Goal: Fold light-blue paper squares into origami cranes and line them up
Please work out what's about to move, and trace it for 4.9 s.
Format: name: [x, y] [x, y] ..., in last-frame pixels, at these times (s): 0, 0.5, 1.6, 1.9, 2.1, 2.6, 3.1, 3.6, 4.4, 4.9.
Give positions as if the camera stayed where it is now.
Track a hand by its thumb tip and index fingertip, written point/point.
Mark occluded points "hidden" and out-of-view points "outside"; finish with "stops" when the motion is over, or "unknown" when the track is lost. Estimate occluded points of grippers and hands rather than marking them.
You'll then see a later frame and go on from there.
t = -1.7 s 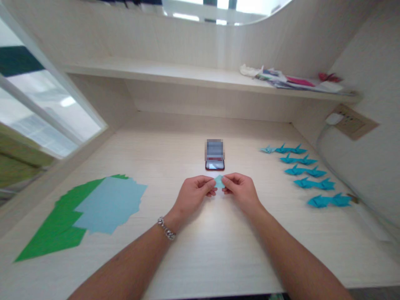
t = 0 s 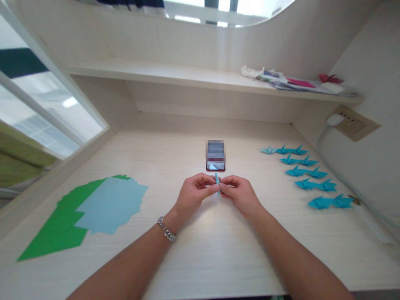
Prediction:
light-blue folded origami paper: [218, 183] [217, 183] [218, 184] [217, 179] [217, 180] [217, 185] [218, 192] [219, 194] [219, 197] [219, 200]

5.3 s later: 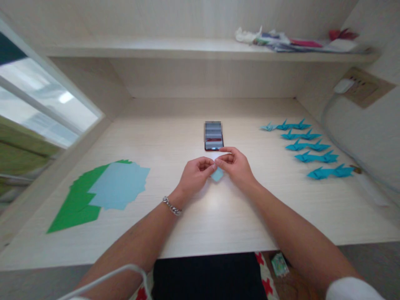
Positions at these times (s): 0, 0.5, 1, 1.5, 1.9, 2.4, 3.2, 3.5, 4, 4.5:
light-blue folded origami paper: [217, 173] [212, 171] [220, 168] [217, 167] [215, 165] [213, 164] [213, 161] stops
left hand: [218, 167]/[217, 166] [215, 162]/[213, 166] [221, 169]/[218, 169] [219, 168]/[217, 167] [218, 167]/[216, 165] [215, 162]/[214, 163] [213, 160]/[210, 153] stops
right hand: [215, 161]/[220, 152] [212, 166]/[215, 170] [218, 161]/[220, 162] [216, 163]/[217, 163] [216, 163]/[216, 162] [216, 165]/[216, 162] [218, 162]/[216, 157] stops

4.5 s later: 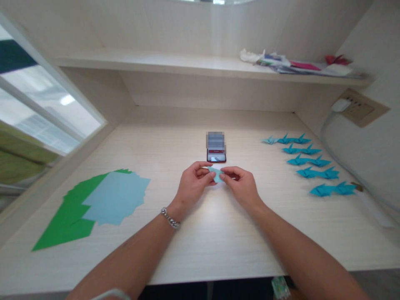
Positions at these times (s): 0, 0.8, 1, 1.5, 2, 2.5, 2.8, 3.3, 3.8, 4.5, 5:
left hand: [216, 174]/[213, 166] [215, 174]/[215, 165] [216, 175]/[217, 169] [220, 181]/[217, 172] [218, 181]/[219, 178] [220, 180]/[217, 178] [220, 180]/[212, 175] [218, 176]/[211, 168] [219, 177]/[218, 172] stops

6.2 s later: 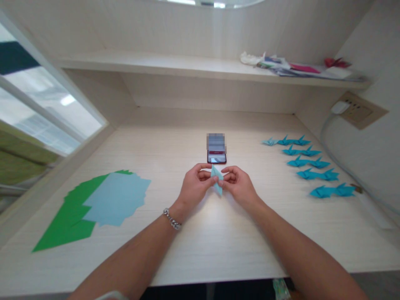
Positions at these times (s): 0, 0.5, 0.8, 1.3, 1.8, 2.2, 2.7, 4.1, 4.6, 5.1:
left hand: [219, 179]/[213, 168] [218, 178]/[212, 168] [218, 177]/[214, 174] [219, 178]/[218, 172] [220, 180]/[219, 178] [219, 181]/[218, 179] [219, 181]/[219, 179] [219, 180]/[219, 179] [220, 181]/[219, 179] [220, 183]/[216, 178]
right hand: [218, 183]/[223, 173] [219, 180]/[222, 172] [223, 177]/[223, 171] [223, 177]/[221, 172] [220, 180]/[220, 177] stops

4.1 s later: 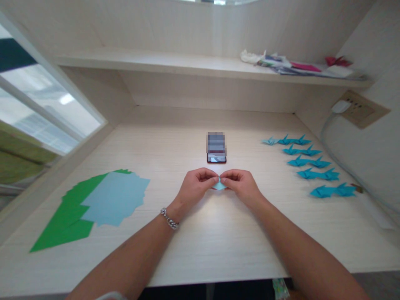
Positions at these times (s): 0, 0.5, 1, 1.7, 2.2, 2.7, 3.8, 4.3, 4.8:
light-blue folded origami paper: [219, 184] [219, 185] [219, 186] [221, 184] [218, 174] [219, 181] [222, 185] stops

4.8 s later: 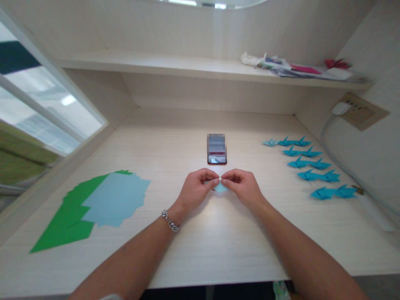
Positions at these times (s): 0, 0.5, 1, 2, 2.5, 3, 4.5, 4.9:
left hand: [220, 181]/[219, 180] [219, 182]/[217, 179] [217, 180]/[213, 177] [223, 185]/[219, 172] [219, 178]/[217, 177] [219, 179]/[218, 174] [219, 183]/[220, 182] [220, 184]/[221, 182]

